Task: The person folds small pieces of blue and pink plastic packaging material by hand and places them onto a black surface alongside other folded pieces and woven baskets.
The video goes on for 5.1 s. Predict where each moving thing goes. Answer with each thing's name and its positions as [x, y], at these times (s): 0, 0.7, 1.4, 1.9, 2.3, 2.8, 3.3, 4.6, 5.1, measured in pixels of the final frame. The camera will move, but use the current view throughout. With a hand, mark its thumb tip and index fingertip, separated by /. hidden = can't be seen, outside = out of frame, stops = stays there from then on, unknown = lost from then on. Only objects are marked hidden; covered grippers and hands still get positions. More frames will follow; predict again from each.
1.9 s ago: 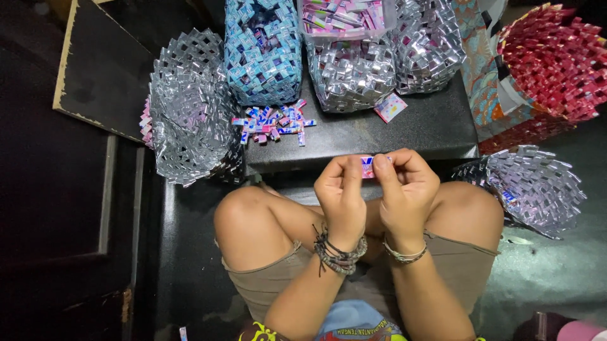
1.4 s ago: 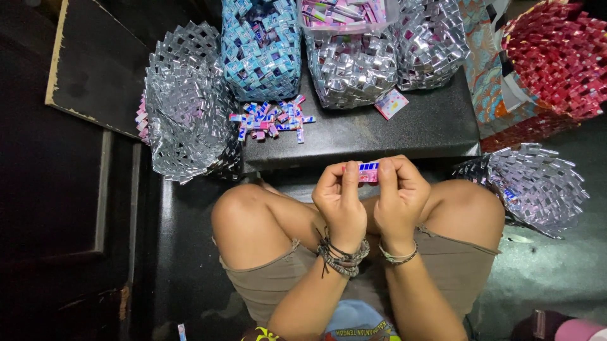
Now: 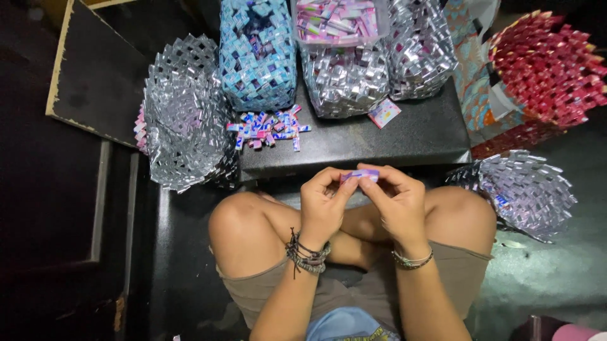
pink and blue plastic wrapper: [359, 176] [364, 186] [368, 181] [373, 190] [374, 193] [381, 190] [371, 179] [362, 174] [352, 178]
left hand: [360, 181]/[358, 182] [352, 186]/[358, 177] [358, 187]/[360, 168] [357, 192]/[363, 186] [358, 200]/[363, 191] [370, 188]/[371, 198] [365, 181]/[367, 189] [350, 170]/[354, 173] [347, 180]/[350, 181]
right hand: [357, 180]/[359, 167] [379, 183]/[372, 179] [373, 187]/[369, 177] [387, 190]/[383, 188] [393, 191]/[387, 197] [399, 186]/[389, 195] [374, 175]/[371, 181] [381, 164]/[369, 176] [366, 182]/[358, 172]

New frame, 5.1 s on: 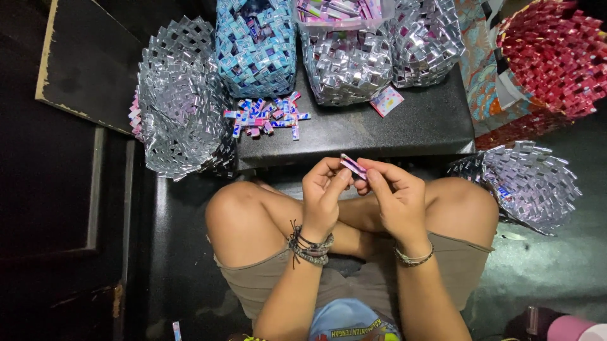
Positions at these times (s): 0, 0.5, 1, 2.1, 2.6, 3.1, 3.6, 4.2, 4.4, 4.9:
pink and blue plastic wrapper: [355, 168] [362, 164] [360, 167] [364, 180] [372, 186] [373, 184] [376, 205] [363, 202] [366, 197] [366, 181]
left hand: [349, 169]/[352, 170] [354, 168]/[348, 148] [353, 170]/[343, 144] [350, 183]/[341, 173] [354, 178]/[352, 177] [361, 184]/[370, 174] [369, 211]/[362, 202] [349, 211]/[345, 199] [354, 201]/[350, 193] [360, 184]/[353, 186]
right hand: [369, 172]/[360, 162] [371, 172]/[378, 143] [369, 174]/[379, 142] [373, 184]/[396, 168] [378, 186]/[396, 182] [382, 180]/[380, 181] [382, 215]/[388, 212] [386, 216]/[384, 208] [383, 205]/[383, 203] [379, 185]/[377, 188]

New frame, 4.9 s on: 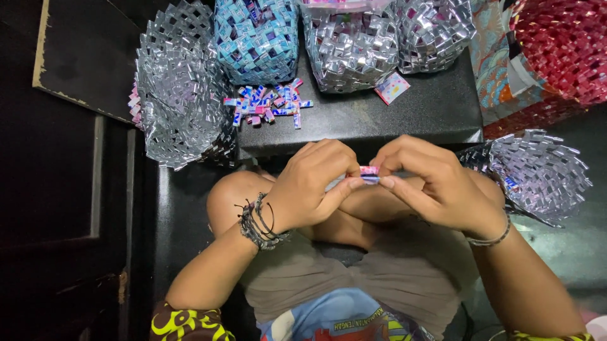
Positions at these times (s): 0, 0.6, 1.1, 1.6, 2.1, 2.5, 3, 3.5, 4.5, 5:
pink and blue plastic wrapper: [369, 174] [364, 158] [375, 171] [376, 175] [368, 170] [372, 166] [371, 163] [366, 171] [366, 175] [376, 171]
left hand: [363, 178]/[355, 179] [382, 177]/[374, 178] [370, 174]/[367, 161] [361, 175]/[373, 171] [362, 168]/[366, 157] [370, 165]/[373, 161] [353, 156]/[364, 154] [370, 175]/[369, 160] [358, 177]/[360, 167] [367, 167]/[371, 165]
right hand: [383, 179]/[381, 181] [368, 172]/[367, 162] [384, 173]/[377, 162] [382, 177]/[382, 175] [383, 171]/[384, 172] [373, 170]/[374, 167] [390, 159]/[382, 161] [377, 174]/[379, 163] [377, 179]/[384, 180] [375, 174]/[377, 169]

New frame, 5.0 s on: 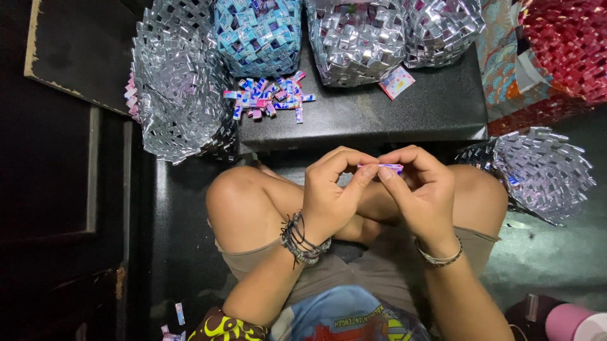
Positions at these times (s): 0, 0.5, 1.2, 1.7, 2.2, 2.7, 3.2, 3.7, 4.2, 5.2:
pink and blue plastic wrapper: [381, 168] [380, 168] [368, 162] [382, 172] [527, 164] hidden hidden hidden hidden hidden
pink and blue plastic wrapper: [396, 81] [396, 81] [396, 81] [396, 81] [396, 81] [396, 81] [400, 82] [368, 110] [359, 104] [356, 118]
left hand: [374, 164]/[378, 162] [367, 161]/[371, 162] [378, 164]/[398, 162] [378, 146]/[394, 155] [387, 112]/[393, 107] [373, 125]/[376, 118] [363, 122]/[364, 115] [366, 120]/[358, 99] [358, 111]/[351, 120] [346, 117]/[349, 108]
right hand: [380, 171]/[382, 165] [389, 168]/[389, 171] [384, 174]/[376, 185] [387, 175]/[381, 190] [537, 174]/[544, 182] [522, 170]/[525, 164] [396, 93]/[420, 76] [367, 120]/[368, 120] [369, 107]/[360, 114] [368, 110]/[360, 103]

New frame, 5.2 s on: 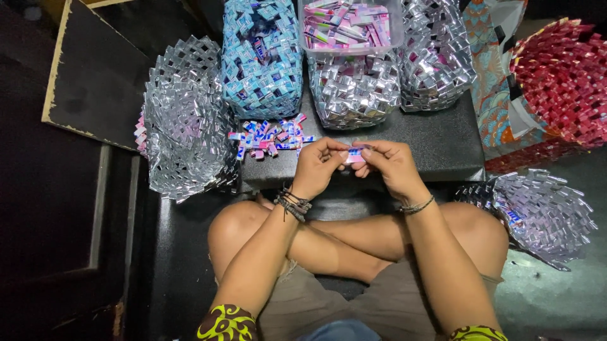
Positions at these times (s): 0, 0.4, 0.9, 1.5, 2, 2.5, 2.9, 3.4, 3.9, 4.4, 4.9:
right hand: [365, 150]/[357, 143] [368, 153]/[359, 147] [368, 153]/[360, 150] [363, 153]/[360, 150] [362, 150]/[361, 143] [363, 150]/[361, 148] [367, 146]/[362, 152] [358, 152]/[360, 151] [370, 141]/[359, 149] [364, 144]/[360, 151] [371, 140]/[363, 154]

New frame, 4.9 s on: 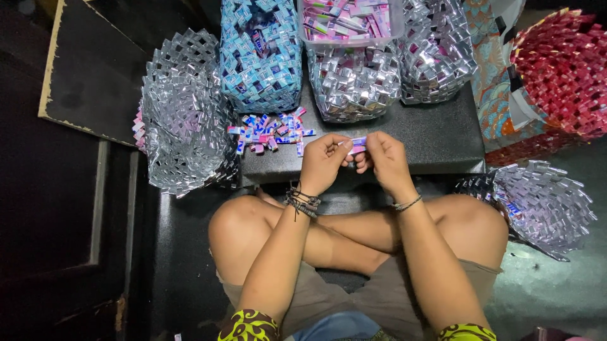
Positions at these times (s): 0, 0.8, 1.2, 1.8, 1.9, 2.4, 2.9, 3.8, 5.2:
right hand: [372, 134]/[363, 148] [365, 138]/[362, 149] [370, 134]/[362, 152] [361, 141]/[363, 149] [361, 140]/[362, 148] [363, 138]/[363, 147] [370, 132]/[366, 141] [373, 132]/[365, 142] [374, 136]/[363, 131]

